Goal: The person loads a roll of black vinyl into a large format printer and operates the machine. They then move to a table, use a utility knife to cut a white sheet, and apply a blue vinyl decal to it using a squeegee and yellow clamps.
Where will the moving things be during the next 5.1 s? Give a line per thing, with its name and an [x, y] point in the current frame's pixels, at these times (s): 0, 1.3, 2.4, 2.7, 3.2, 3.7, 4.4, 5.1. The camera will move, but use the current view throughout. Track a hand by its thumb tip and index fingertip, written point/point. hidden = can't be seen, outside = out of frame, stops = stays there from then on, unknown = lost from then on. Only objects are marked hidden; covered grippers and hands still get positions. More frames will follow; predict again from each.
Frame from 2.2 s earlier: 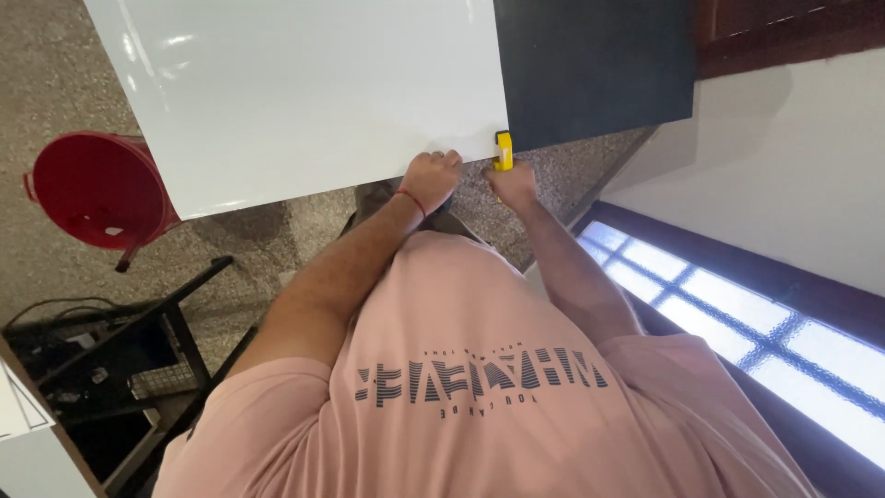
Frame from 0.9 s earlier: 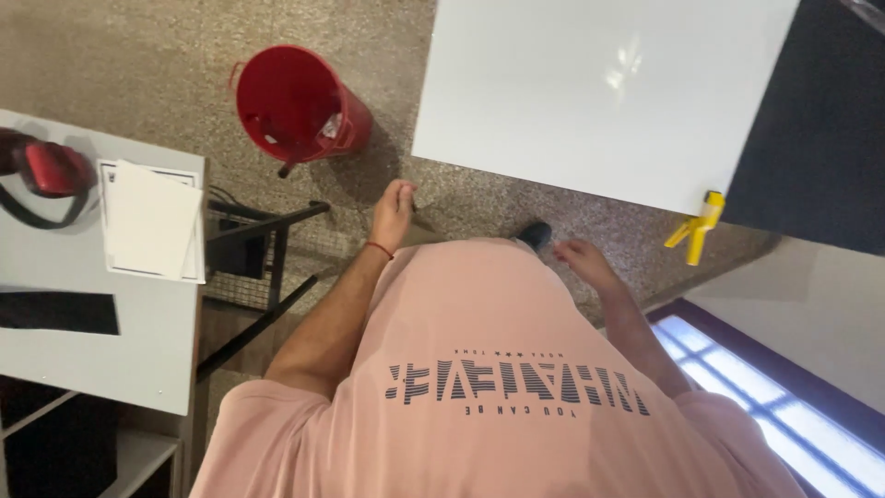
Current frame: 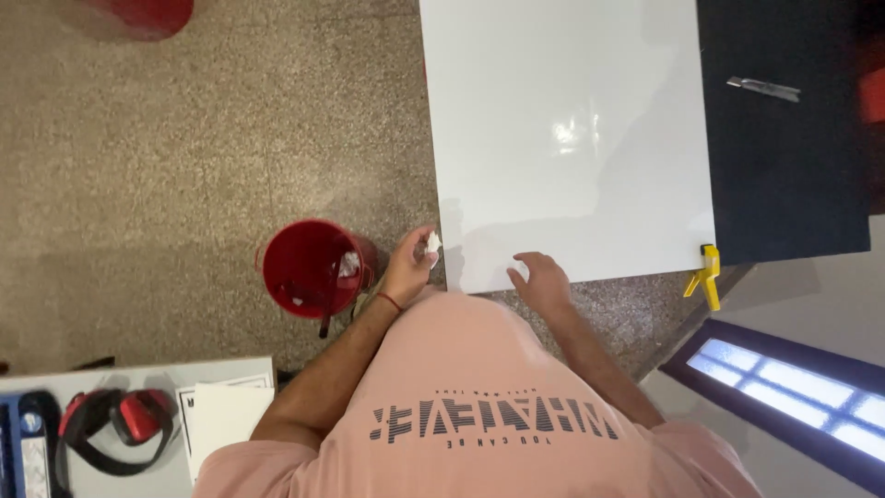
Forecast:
left hand: [433, 252]/[432, 228] [425, 232]/[425, 232] outside outside outside outside outside outside
right hand: [509, 270]/[515, 257] [434, 283]/[461, 251] [418, 27]/[444, 15] outside outside outside outside outside

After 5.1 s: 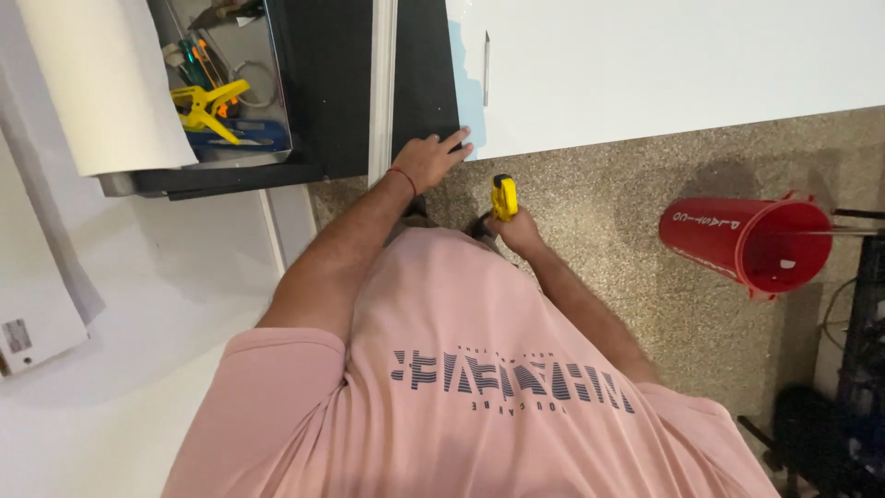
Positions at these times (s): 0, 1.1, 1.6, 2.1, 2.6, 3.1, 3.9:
yellow spring clamp: [505, 198] [478, 151] [477, 163] stops
yellow spring clamp: [207, 108] [207, 108] [207, 108] [225, 38] [746, 231] [846, 249] outside
left hand: [443, 166]/[468, 144] [443, 156]/[473, 150] [281, 83]/[278, 70] [266, 40]/[267, 42] [703, 259]/[712, 258] [833, 231]/[835, 230] outside
right hand: [483, 224]/[492, 214] [460, 178]/[477, 173] [483, 185]/[500, 174] [528, 242]/[530, 239] [694, 266]/[663, 243] [880, 242]/[842, 213] outside

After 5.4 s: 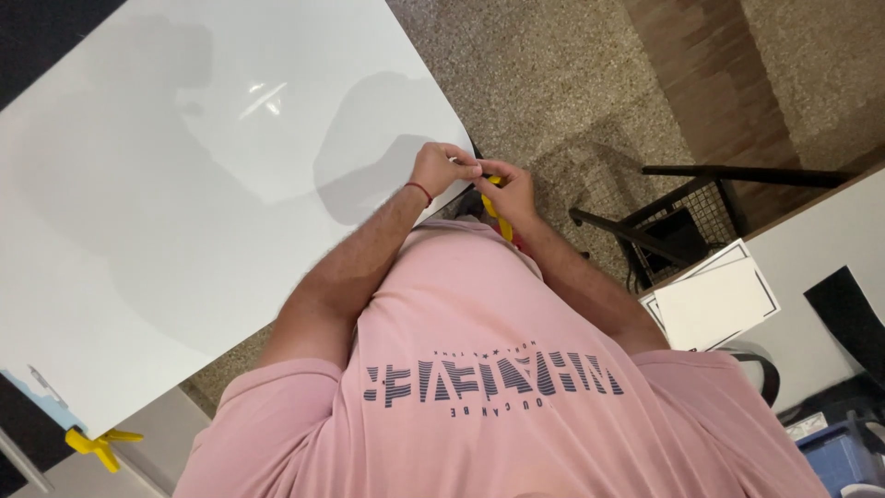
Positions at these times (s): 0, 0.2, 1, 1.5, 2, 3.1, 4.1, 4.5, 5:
yellow spring clamp: [496, 208] [496, 210] [489, 219] [495, 219] [510, 215] [520, 227] [517, 156] [492, 159] [486, 155]
left hand: [484, 171]/[477, 159] [481, 167]/[476, 156] [474, 174]/[483, 172] [468, 173]/[478, 172] [462, 173]/[466, 170] [403, 181]/[406, 174] [441, 192]/[414, 175] [450, 197]/[421, 175] [446, 198]/[421, 176]
right hand: [471, 177]/[474, 158] [473, 179]/[476, 160] [477, 175]/[473, 175] [481, 174]/[481, 173] [491, 169]/[490, 169] [512, 182]/[514, 188] [530, 171]/[536, 158] [515, 165]/[517, 158] [507, 174]/[495, 142]

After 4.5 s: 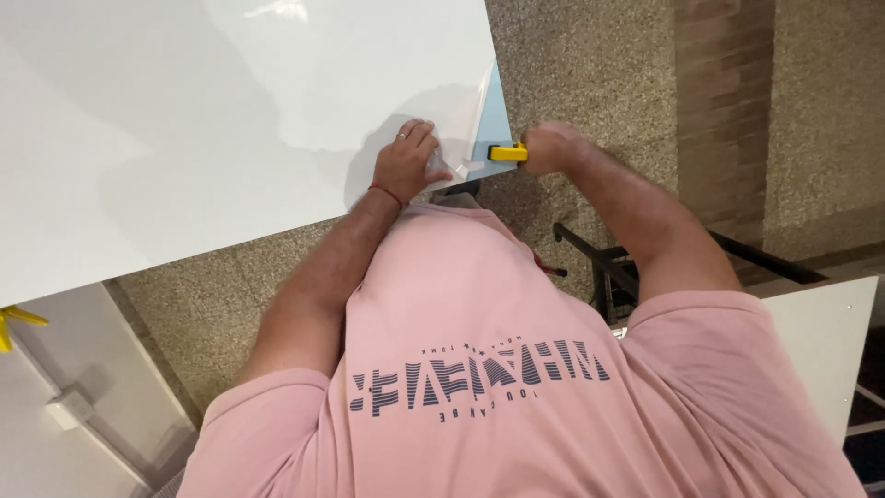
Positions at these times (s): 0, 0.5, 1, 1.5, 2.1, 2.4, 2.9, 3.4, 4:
crumpled white paper scrap: hidden hidden hidden hidden hidden [361, 326] [405, 416] [470, 420] hidden
left hand: [455, 177]/[434, 145] [452, 177]/[434, 146] [418, 173]/[420, 145] [385, 164]/[388, 124] [350, 323]/[352, 226] [368, 355]/[394, 304] [401, 433]/[404, 419] [442, 433]/[469, 420] [479, 412]/[509, 392]
right hand: [528, 167]/[531, 160] [518, 174]/[516, 137] [488, 163]/[479, 140] [394, 201]/[386, 135] [351, 251]/[352, 215] [362, 319]/[366, 287] [387, 411]/[405, 404] [463, 418]/[477, 408] [494, 393]/[518, 394]

